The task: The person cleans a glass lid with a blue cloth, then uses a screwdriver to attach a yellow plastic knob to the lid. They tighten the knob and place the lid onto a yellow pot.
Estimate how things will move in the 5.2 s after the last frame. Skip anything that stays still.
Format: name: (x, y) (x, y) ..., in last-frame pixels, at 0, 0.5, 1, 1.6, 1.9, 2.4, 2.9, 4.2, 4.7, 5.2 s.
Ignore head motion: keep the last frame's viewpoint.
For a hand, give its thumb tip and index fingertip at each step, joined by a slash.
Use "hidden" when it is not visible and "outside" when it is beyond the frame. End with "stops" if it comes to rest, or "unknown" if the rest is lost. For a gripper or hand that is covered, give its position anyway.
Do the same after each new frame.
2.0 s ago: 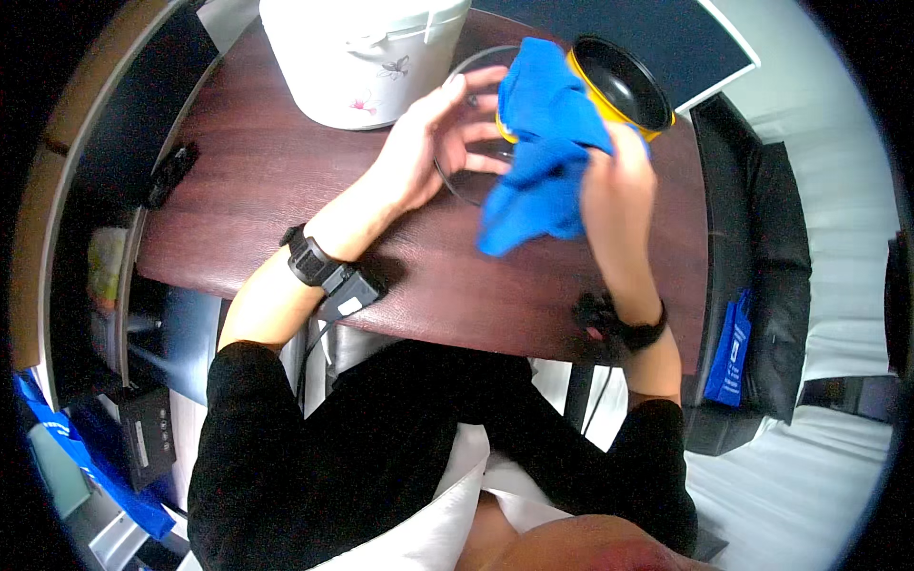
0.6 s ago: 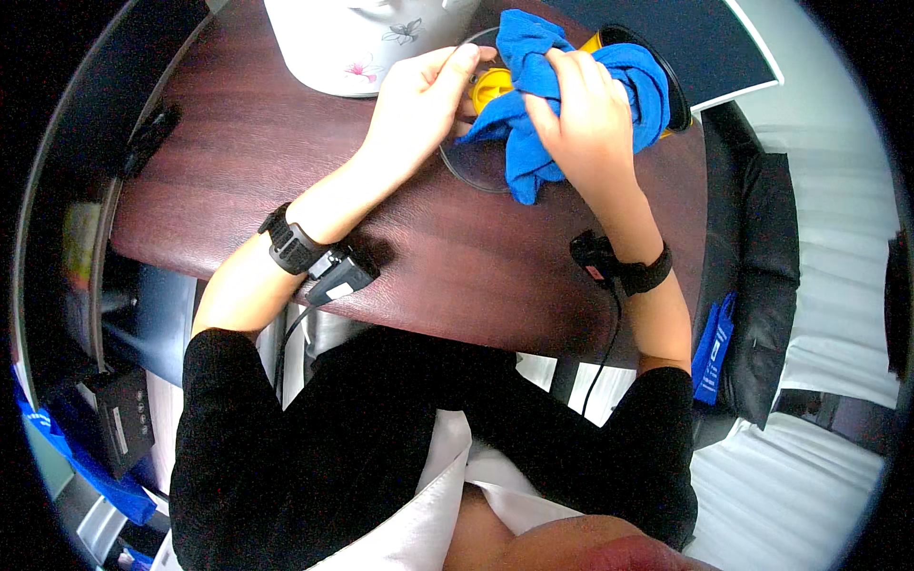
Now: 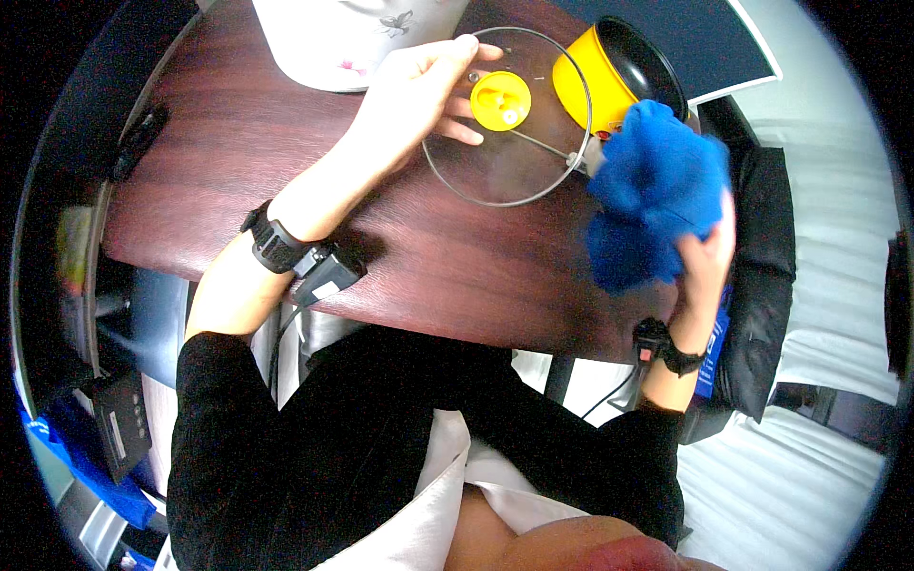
round glass lid: (506, 117) (494, 125) (487, 118) (497, 128) (485, 131) (467, 113) (473, 116) (504, 145) (495, 128) (509, 138)
blue cloth: (654, 188) (644, 257) (637, 248) (686, 249) (647, 214) (634, 221) (621, 237) (586, 184) (556, 210) (570, 230)
yellow plastic knob: (500, 100) (491, 109) (483, 102) (492, 106) (484, 108) (451, 72) stops
left hand: (474, 43)/(495, 59) (460, 51)/(481, 63) (455, 47)/(476, 61) (459, 55)/(481, 72) (467, 68)/(481, 77) (449, 55)/(461, 55) (457, 58)/(468, 60) (464, 68)/(498, 92) (451, 64)/(485, 77) (466, 57)/(506, 83)
right hand: (673, 223)/(697, 170) (706, 274)/(705, 249) (621, 205)/(658, 177) (730, 243)/(742, 216) (688, 189)/(692, 157) (672, 204)/(682, 173) (626, 235)/(645, 202) (552, 171)/(541, 139) (486, 195)/(466, 168) (550, 118)/(530, 95)

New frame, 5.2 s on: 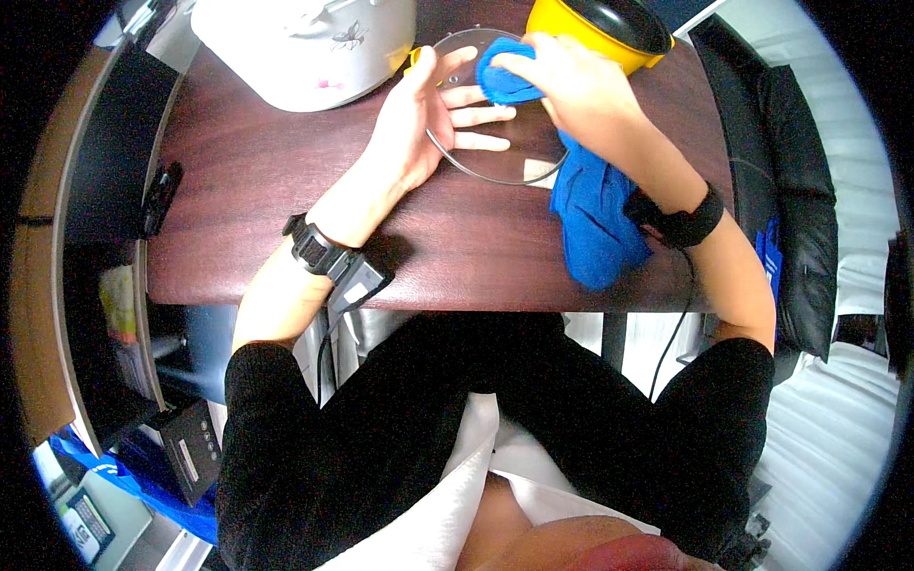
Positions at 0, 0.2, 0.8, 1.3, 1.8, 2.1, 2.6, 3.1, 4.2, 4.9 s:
round glass lid: (498, 108) (501, 107) (489, 127) (496, 109) (495, 116) (477, 106) (495, 115) (495, 120) (478, 107) (479, 128)
blue cloth: (586, 186) (596, 180) (574, 145) (574, 158) (583, 170) (598, 171) (582, 169) (577, 164) (597, 150) (553, 183)
left hand: (429, 44)/(481, 56) (426, 44)/(481, 58) (410, 48)/(480, 65) (436, 54)/(472, 61) (442, 56)/(466, 66) (416, 52)/(447, 61) (442, 58)/(468, 71) (433, 52)/(470, 75) (427, 41)/(454, 56) (395, 39)/(462, 65)
right hand: (534, 78)/(506, 61) (575, 85)/(549, 64) (467, 120)/(455, 79) (546, 191)/(510, 178) (528, 81)/(490, 51) (555, 139)/(525, 112) (514, 90)/(493, 68) (489, 100)/(467, 73) (539, 178)/(506, 157) (479, 87)/(444, 53)

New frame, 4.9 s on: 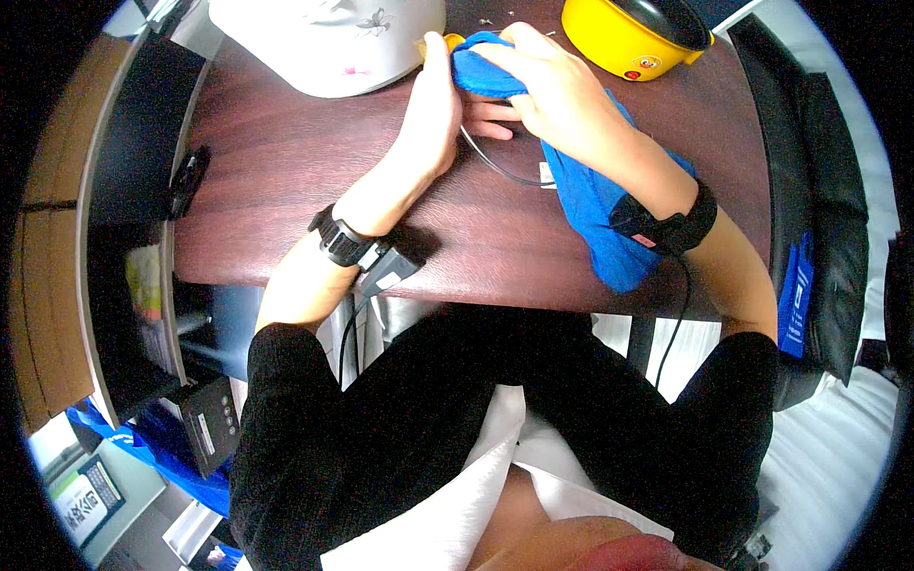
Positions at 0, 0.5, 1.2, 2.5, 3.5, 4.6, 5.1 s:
round glass lid: (514, 126) (523, 119) (528, 136) (566, 94) (507, 52) (541, 80) (523, 153)
blue cloth: (586, 183) (599, 192) (633, 189) (634, 165) (602, 156) (618, 161) (584, 171)
left hand: (430, 35)/(497, 63) (466, 55)/(500, 65) (487, 67)/(519, 87) (546, 175)/(562, 76) (500, 57)/(542, 44) (527, 87)/(564, 81) (518, 113)/(533, 99)
right hand: (514, 85)/(479, 51) (507, 150)/(480, 131) (600, 96)/(576, 64) (636, 85)/(613, 74) (572, 35)/(578, 4) (616, 65)/(608, 29) (507, 133)/(480, 92)

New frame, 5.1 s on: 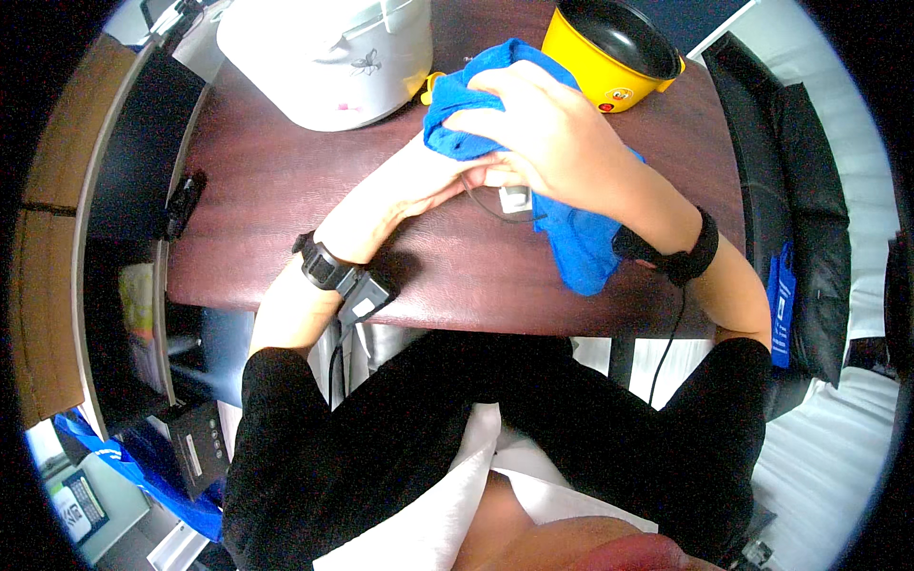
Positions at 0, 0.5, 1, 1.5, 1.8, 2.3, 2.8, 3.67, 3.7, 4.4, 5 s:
round glass lid: (500, 178) (512, 127) (484, 103) (478, 103) (471, 91) (465, 132) (497, 94) (490, 89) (490, 88) (498, 97) (517, 122)
blue cloth: (557, 193) (589, 200) (587, 200) (577, 205) (556, 187) (498, 184) (525, 198) (562, 202) (564, 205) (583, 211) (596, 195)
left hand: (495, 139)/(510, 126) (485, 103)/(526, 111) (456, 82)/(497, 91) (409, 54)/(500, 88) (407, 53)/(500, 75) (392, 65)/(474, 64) (428, 53)/(511, 86) (445, 56)/(496, 74) (441, 54)/(495, 71) (452, 63)/(503, 80) (502, 117)/(526, 116)
right hand: (484, 159)/(458, 120) (590, 141)/(574, 107) (518, 135)/(501, 102) (530, 135)/(522, 96) (500, 114)/(492, 78) (453, 95)/(435, 62) (541, 183)/(516, 154) (551, 190)/(534, 154) (558, 194)/(541, 157) (556, 181)/(550, 140) (534, 69)/(523, 33)

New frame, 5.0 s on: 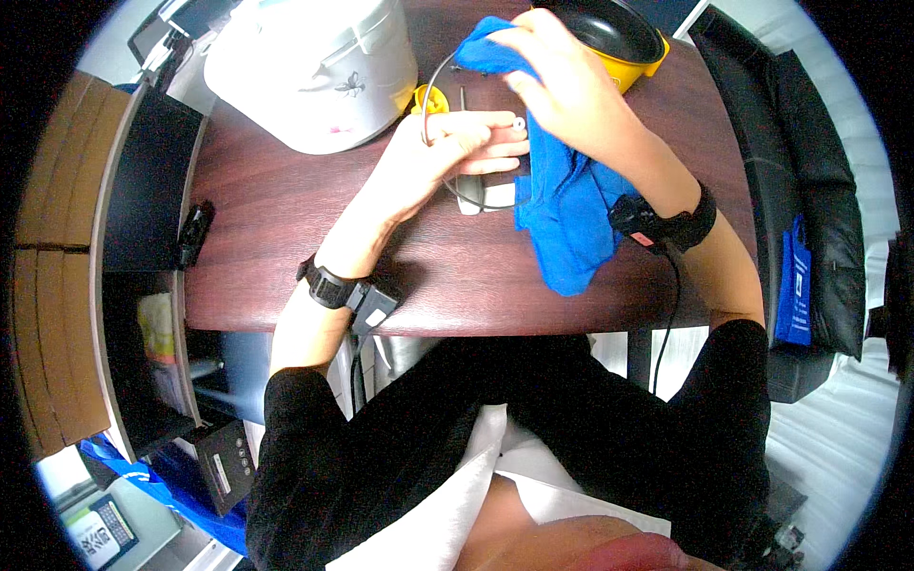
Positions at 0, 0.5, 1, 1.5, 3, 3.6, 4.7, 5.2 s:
round glass lid: (500, 126) (503, 133) (489, 125) (479, 121) (466, 93) (465, 95) (450, 101) (447, 107)
blue cloth: (566, 186) (567, 184) (564, 193) (556, 196) (682, 214) (711, 199) stops
yellow plastic knob: (430, 101) (430, 101) (430, 101) (430, 101) hidden (441, 110) (540, 16) (471, 91)
left hand: (483, 123)/(509, 118) (490, 132)/(517, 128) (472, 116)/(504, 113) (456, 113)/(488, 105) (423, 81)/(466, 71) (374, 87)/(433, 72) (407, 96)/(449, 89) (416, 95)/(454, 89)
right hand: (509, 73)/(492, 38) (528, 86)/(507, 56) (552, 135)/(531, 103) (533, 150)/(508, 129) (655, 179)/(649, 153) (449, 103)/(448, 83) (545, 19)/(570, 28) (479, 96)/(467, 73)

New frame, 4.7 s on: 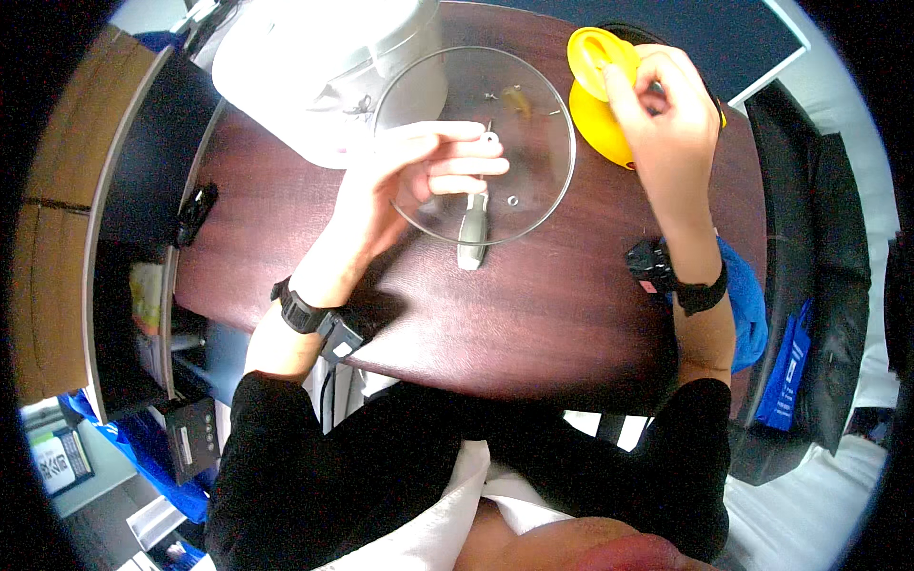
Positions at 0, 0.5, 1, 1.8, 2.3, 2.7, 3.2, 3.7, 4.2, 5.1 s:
round glass lid: (476, 144) (471, 151) (451, 131) (523, 172) (521, 170) (508, 155) (521, 154) (509, 178) (512, 172) (511, 171)
yellow plastic knob: (601, 63) (501, 135) (478, 133) (525, 163) (519, 162) (504, 155) (522, 153) (511, 177) (517, 171) (513, 168)
left hand: (428, 132)/(478, 128) (439, 132)/(483, 130) (454, 153)/(471, 130) (455, 197)/(516, 167) (452, 192)/(518, 167) (451, 177)/(506, 152) (440, 183)/(439, 90) (447, 158)/(506, 140) (455, 176)/(510, 136) (453, 177)/(506, 134)
right hand: (607, 70)/(632, 88) (510, 146)/(501, 118) (496, 152)/(480, 117) (525, 182)/(516, 139) (531, 182)/(512, 142) (621, 106)/(515, 133) (594, 160)/(544, 139) (580, 178)/(528, 150) stops

